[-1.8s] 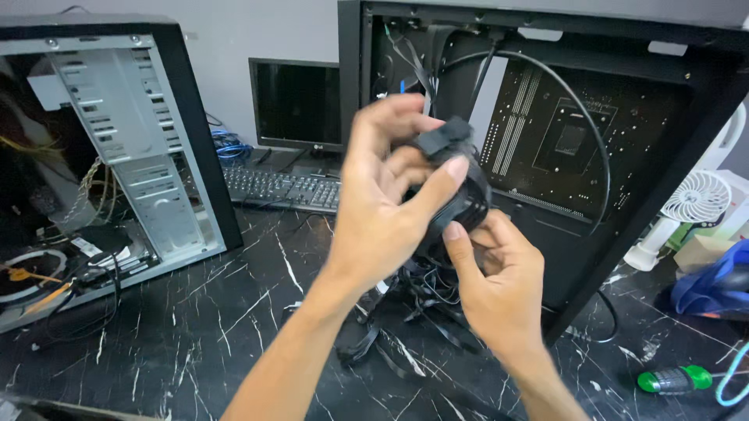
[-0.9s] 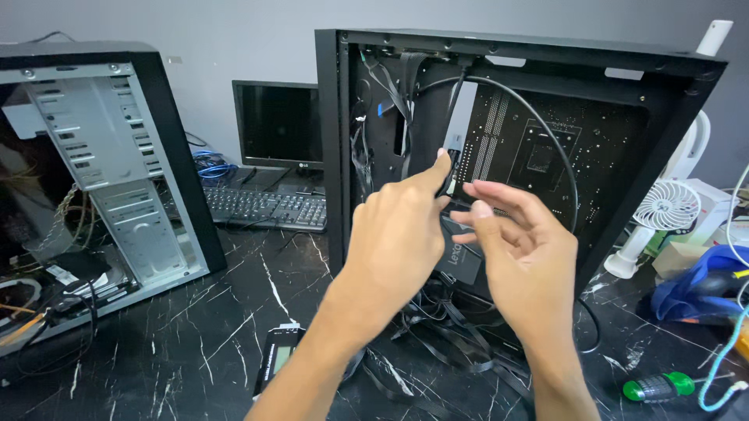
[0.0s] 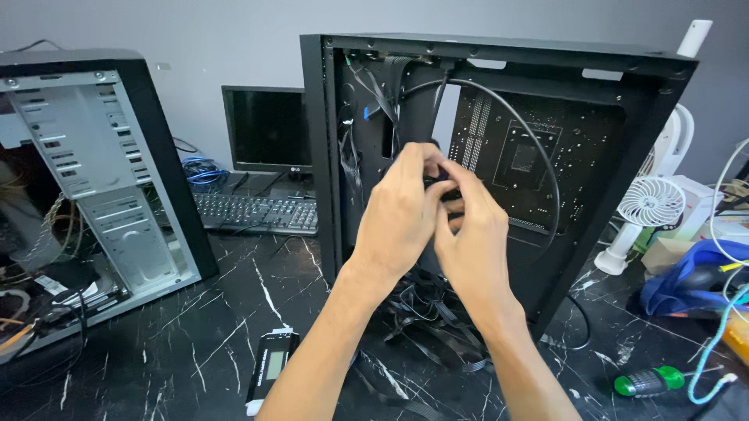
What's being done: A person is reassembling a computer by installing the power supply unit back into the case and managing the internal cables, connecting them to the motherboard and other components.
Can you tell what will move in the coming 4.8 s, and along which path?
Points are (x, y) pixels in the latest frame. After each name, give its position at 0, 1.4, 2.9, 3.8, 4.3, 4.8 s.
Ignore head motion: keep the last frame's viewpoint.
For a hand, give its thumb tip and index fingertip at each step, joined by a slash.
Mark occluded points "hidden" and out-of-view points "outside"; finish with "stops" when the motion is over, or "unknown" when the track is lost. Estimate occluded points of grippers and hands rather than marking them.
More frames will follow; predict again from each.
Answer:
wide black 24-pin power cable: (442, 187) (416, 190) stops
long flat black CPU power cable: (445, 349) (445, 349) (479, 380) (445, 364) (564, 286) (680, 146)
left hand: (460, 185)/(443, 168) (378, 233)/(380, 205) (360, 371)/(341, 328) (458, 369)/(435, 364) (576, 269)/(539, 255) (579, 126)/(603, 112)
right hand: (441, 210)/(440, 166) (448, 212)/(435, 178) (410, 382)/(421, 391) (431, 394)/(440, 356) (535, 313)/(570, 290) (593, 169)/(610, 149)

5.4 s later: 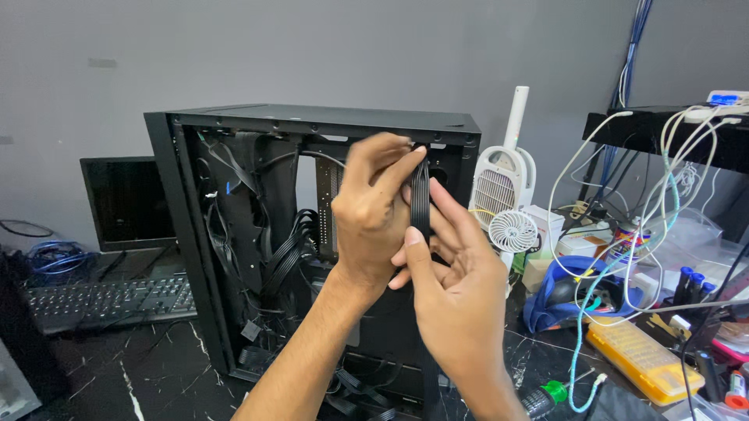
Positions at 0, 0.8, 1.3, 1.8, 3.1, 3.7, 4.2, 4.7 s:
long flat black CPU power cable: (420, 216) (422, 216) (420, 211) (414, 221) (407, 256) (409, 271) (428, 274) (433, 274)
left hand: (384, 184)/(422, 156) (405, 160)/(425, 148) (397, 156)/(419, 151) (389, 156)/(415, 158) (389, 181)/(411, 148) (388, 329)/(390, 323) (349, 411)/(347, 398) (334, 354)/(349, 360)
right hand: (409, 240)/(434, 188) (411, 241)/(421, 208) (412, 225)/(425, 190) (404, 231)/(415, 199) (395, 297)/(388, 314) (409, 219)/(428, 214) (418, 244)/(437, 237) (424, 249)/(443, 243)

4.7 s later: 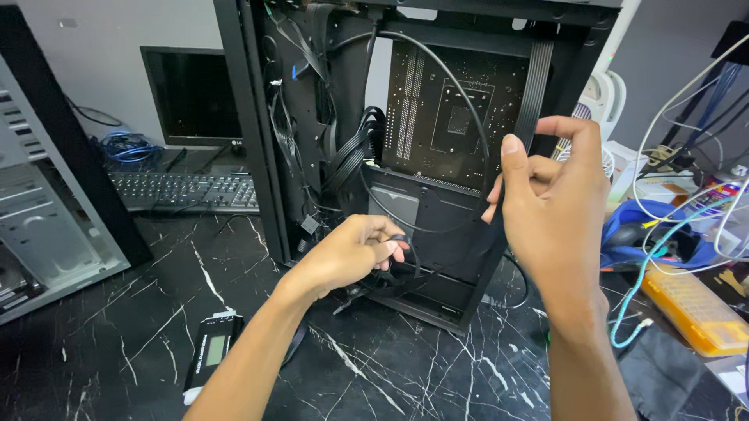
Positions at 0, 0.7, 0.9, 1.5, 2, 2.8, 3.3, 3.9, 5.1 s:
long flat black CPU power cable: (508, 181) (498, 174) (496, 160) (524, 160) (495, 252) stops
black power cable with multiple connectors: (295, 339) (295, 339) (295, 339) (295, 339) (286, 311) (331, 354) (325, 321) (329, 346) (342, 320)
left hand: (392, 249)/(405, 257) (402, 295)/(405, 280) (415, 314)/(394, 284) (412, 313)/(394, 288) (291, 318)/(290, 294) (352, 398)/(344, 356) (308, 336)/(311, 311) (300, 342)/(327, 341) (319, 343)/(346, 324)
right hand: (513, 145)/(535, 142) (507, 129)/(539, 128) (512, 113)/(540, 117) (507, 131)/(540, 133) (432, 254)/(464, 248) (380, 364)/(339, 334) (376, 310)/(372, 310) (356, 356)/(341, 343) (341, 346)/(348, 296)

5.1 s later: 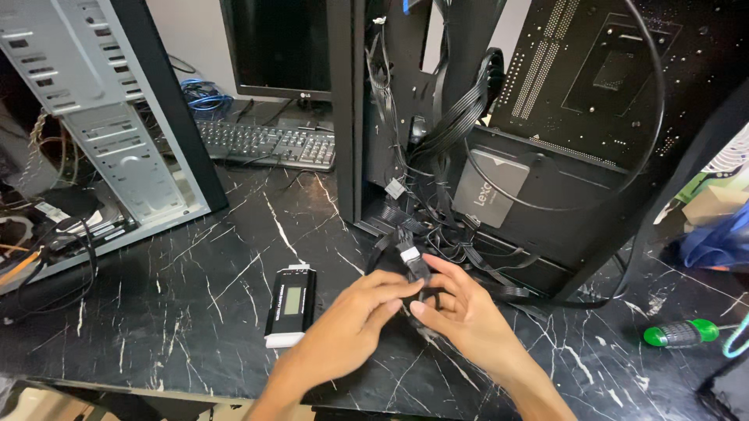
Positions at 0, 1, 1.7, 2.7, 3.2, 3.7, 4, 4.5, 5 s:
black computer tower case: (521, 111) (516, 110) (496, 121) (518, 109) stops
black power cable with multiple connectors: (417, 287) (350, 299) (350, 299) (410, 321) (437, 345) (379, 275) (405, 274) (383, 302) (443, 256)
left hand: (397, 307)/(423, 291) (370, 198)/(345, 167) (373, 244)/(326, 204) (408, 314)/(402, 298) (434, 324)/(451, 316) (386, 283)/(417, 278) (425, 293)/(438, 307) (369, 312)/(389, 302) (477, 152)/(485, 86)
right hand: (416, 312)/(421, 262) (544, 293)/(624, 282) (590, 251)/(639, 239) (424, 354)/(427, 339) (488, 321)/(498, 306) (459, 336)/(454, 315) (419, 303)/(417, 266) (413, 309)/(401, 301) (454, 272)/(448, 274)

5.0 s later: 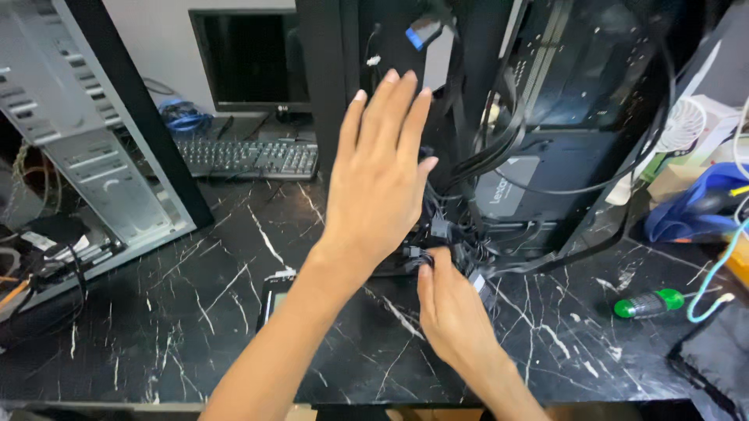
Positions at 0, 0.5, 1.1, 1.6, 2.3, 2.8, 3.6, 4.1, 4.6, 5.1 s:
black power cable with multiple connectors: (420, 257) (427, 263) (430, 280) (433, 250) (436, 213) (442, 194) (442, 194) (433, 196) (432, 177) (423, 185)
left hand: (431, 158)/(427, 99) (467, 129)/(442, 61) (499, 92)/(449, 57) (492, 60)/(447, 30) (474, 21)/(456, 24) (455, 40)/(429, 47) (469, 17)/(441, 32) unknown
right hand: (427, 270)/(423, 273) (417, 267)/(423, 300) (419, 278)/(417, 270) (424, 268)/(416, 246) (439, 232)/(430, 216) (463, 217)/(445, 201) (446, 220)/(436, 193) (436, 219)/(428, 197) (430, 194)/(435, 200) (431, 200)/(416, 178)

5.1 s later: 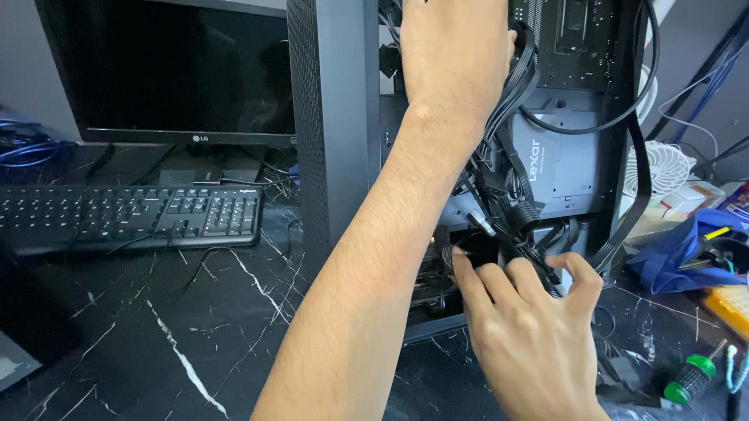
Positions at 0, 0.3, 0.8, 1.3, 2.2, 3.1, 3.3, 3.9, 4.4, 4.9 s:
black power cable with multiple connectors: (452, 251) (447, 245) (441, 242) (461, 244) (456, 242) (448, 269) (470, 298) (460, 297) (461, 314) (492, 352)
left hand: (496, 33)/(480, 14) (508, 31)/(481, 19) (512, 34)/(477, 25) (507, 32)/(477, 19) (515, 34)/(478, 16) (539, 52)/outside (554, 59)/outside (597, 104)/(561, 2) (611, 159)/(609, 54) (287, 101)/(253, 75)
right hand: (488, 284)/(460, 251) (474, 285)/(455, 241) (476, 302)/(448, 248) (486, 296)/(474, 251) (505, 264)/(482, 271) (463, 326)/(448, 285) (465, 352)/(468, 317) (489, 336)/(468, 346) (484, 360)/(463, 325) outside/(469, 411)

